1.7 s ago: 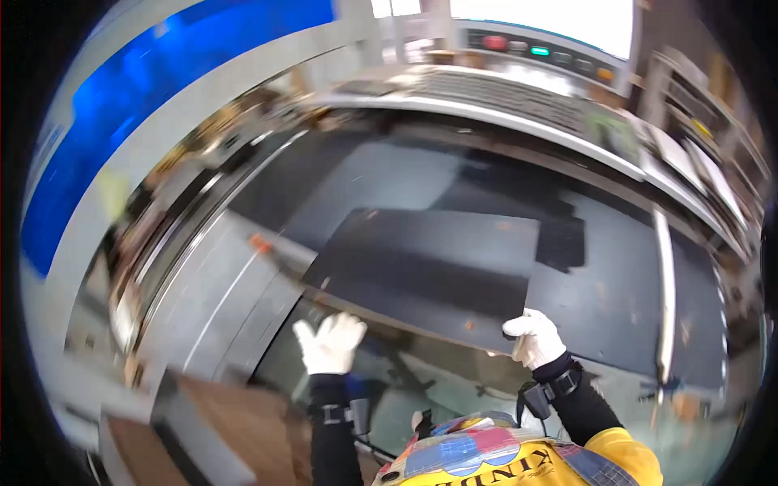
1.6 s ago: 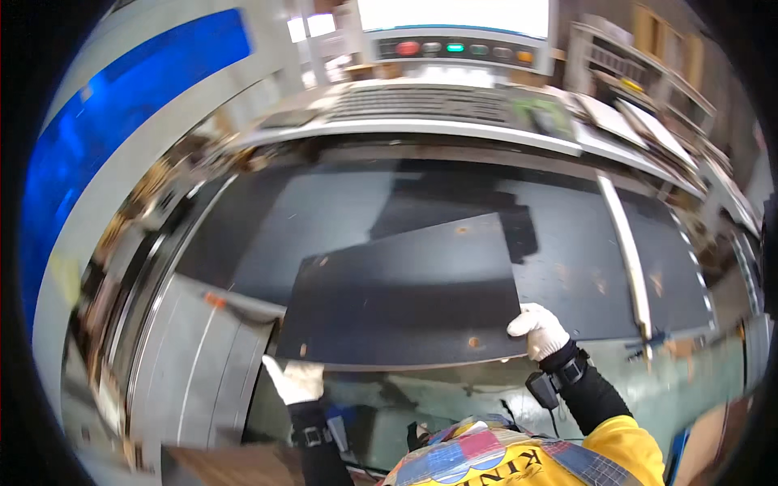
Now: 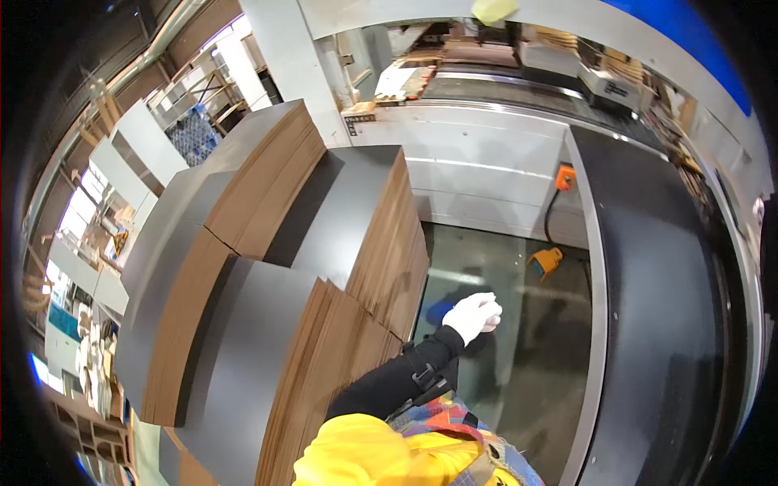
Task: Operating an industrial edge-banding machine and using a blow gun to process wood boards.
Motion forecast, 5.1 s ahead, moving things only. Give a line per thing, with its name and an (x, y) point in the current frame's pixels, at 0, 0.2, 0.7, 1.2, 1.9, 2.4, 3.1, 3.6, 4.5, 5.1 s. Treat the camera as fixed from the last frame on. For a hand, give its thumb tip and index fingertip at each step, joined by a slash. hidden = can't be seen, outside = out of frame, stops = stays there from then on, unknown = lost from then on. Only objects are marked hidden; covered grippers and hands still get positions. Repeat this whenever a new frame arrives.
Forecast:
dark laminated wood board: (340, 213) (340, 213) (329, 229) (401, 193) (611, 141) (645, 153) (645, 148) (650, 152) stops
left hand: (494, 305)/(496, 299) (447, 269)/(451, 265) (378, 271)/(394, 273) (362, 259)/(392, 246) (576, 139)/(575, 141) (622, 153)/(623, 153) (622, 145)/(623, 140) (629, 151)/(629, 143) (633, 155)/(634, 147) (633, 155)/(633, 148)
right hand: outside (566, 283)/(568, 275) (381, 167)/(389, 153) (475, 165)/(488, 173) (633, 226)/(637, 242) (657, 200)/(659, 220) (668, 193)/(673, 200) (650, 196)/(659, 206) stops

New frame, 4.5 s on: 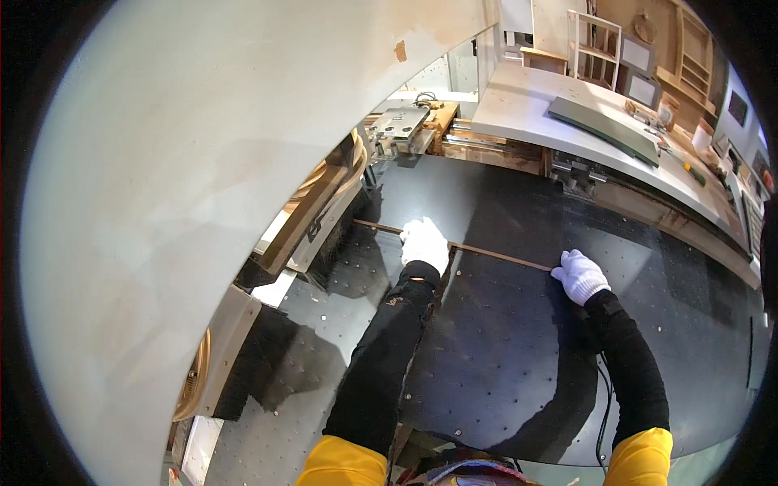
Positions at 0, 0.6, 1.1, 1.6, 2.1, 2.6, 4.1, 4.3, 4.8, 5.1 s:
left hand: (439, 241)/(425, 227) (437, 238)/(424, 228) (441, 251)/(428, 236) (545, 448)/(563, 418) outside outside/(679, 481) unknown
right hand: (555, 272)/(566, 263) (553, 270)/(565, 263) (549, 269)/(560, 261) (543, 329)/(559, 298) (686, 465)/(689, 461) outside unknown

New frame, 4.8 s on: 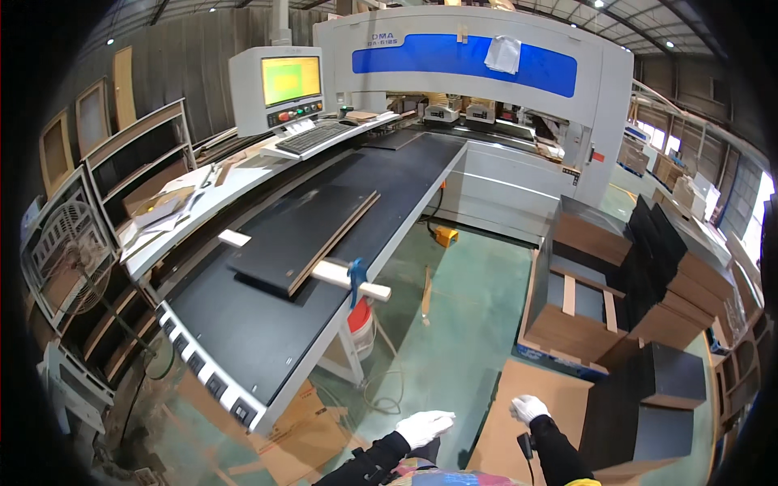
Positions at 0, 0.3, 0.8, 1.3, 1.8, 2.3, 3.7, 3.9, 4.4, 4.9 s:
dark laminated wood board: (391, 140) (391, 140) (391, 140) (391, 140) (395, 141) (421, 147) (363, 198) (337, 208) (324, 207) (358, 173)
left hand: (449, 424)/(453, 416) (491, 305)/(494, 304) (489, 186)/(485, 181) (417, 159)/(411, 156) (396, 152)/(395, 152) (425, 166)/(419, 166) (330, 244)/(324, 255) (320, 261)/(323, 266) (317, 255)/(327, 263) (342, 234)/(348, 251)
right hand: (513, 407)/(511, 412) (514, 351)/(515, 358) (555, 291)/(557, 292) (498, 205)/(497, 210) (490, 186)/(491, 190) (479, 175)/(476, 180) (397, 173)/(405, 179) (380, 183)/(389, 189) (361, 190)/(366, 195) (393, 188)/(391, 196)

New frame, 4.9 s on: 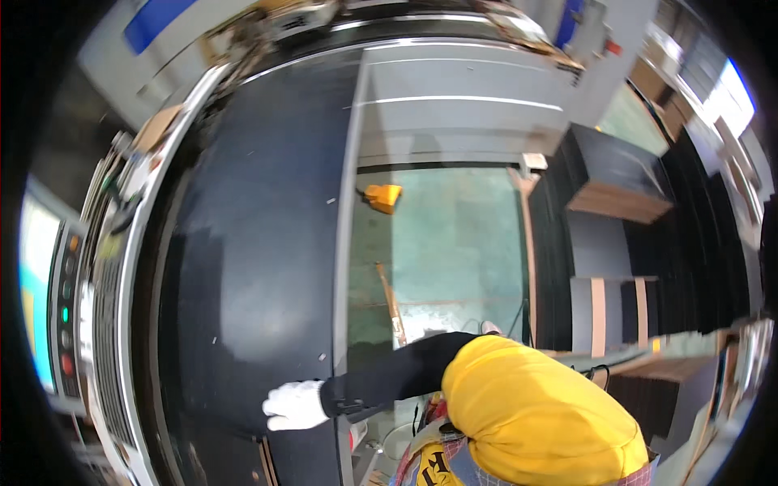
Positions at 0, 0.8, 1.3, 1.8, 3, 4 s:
dark laminated wood board: (599, 245) (611, 223) (607, 252) (642, 223) (320, 70) (246, 36)
left hand: outside (470, 318)/(472, 321) (517, 301)/(508, 309) (558, 293)/(560, 292) (297, 207)/(267, 221) (236, 143)/(227, 151)
right hand: (274, 427)/(280, 415) (562, 274)/(572, 260) (596, 299)/(600, 310) (591, 295)/(586, 295) (408, 107)/(409, 106) (264, 94)/(265, 94)

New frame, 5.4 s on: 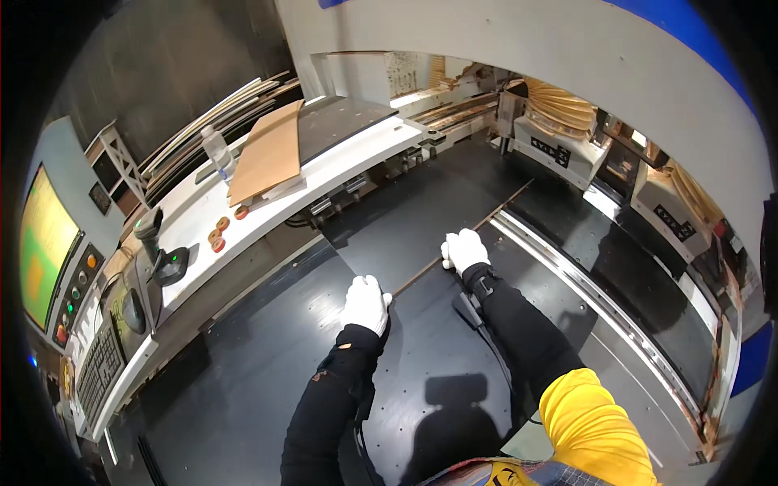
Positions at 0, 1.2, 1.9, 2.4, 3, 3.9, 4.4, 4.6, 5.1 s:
dark laminated wood board: (419, 219) (449, 214) (426, 219) (424, 234) (442, 330) hidden hidden hidden hidden
left hand: (389, 297)/(373, 290) (387, 294)/(375, 286) (390, 293)/(377, 285) (393, 305)/(372, 291) outside outside unknown
right hand: (445, 237)/(446, 242) (445, 230)/(443, 236) (448, 235)/(454, 240) (435, 394)/(428, 369) (389, 481)/(375, 465) unknown

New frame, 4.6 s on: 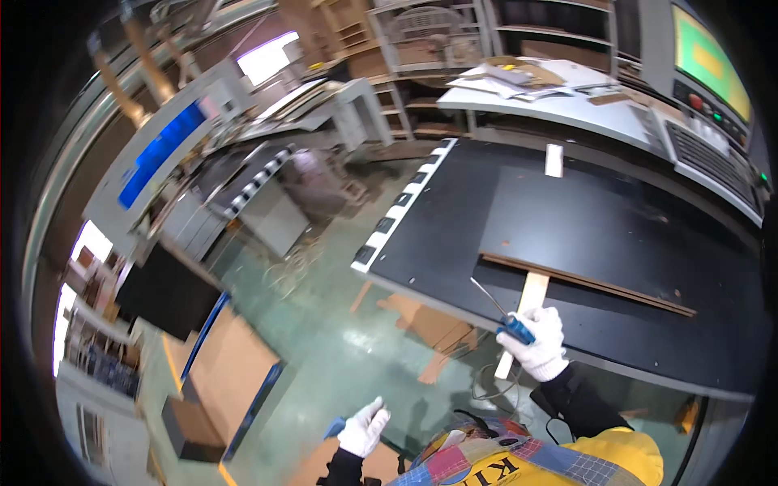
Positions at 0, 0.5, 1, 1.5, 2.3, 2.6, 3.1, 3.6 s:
dark laminated wood board: (593, 237) (576, 241) (582, 243) stops
blue air blow gun: (515, 327) (563, 307) (622, 283) (620, 333) (608, 233) (590, 263) (542, 274) (582, 320)
left hand: (384, 414)/(379, 401) (496, 238)/(504, 246) (509, 251)/(509, 259) (510, 251)/(512, 259) (508, 251)/(506, 259) (511, 253)/(508, 260) (505, 245)/(505, 256) (506, 247)/(505, 256)
right hand: (504, 341)/(513, 319) (555, 323)/(569, 333) (624, 306)/(628, 316) (617, 352)/(619, 361) (613, 261)/(615, 270) (594, 295)/(599, 303) (550, 310)/(557, 322) (581, 345)/(591, 360)

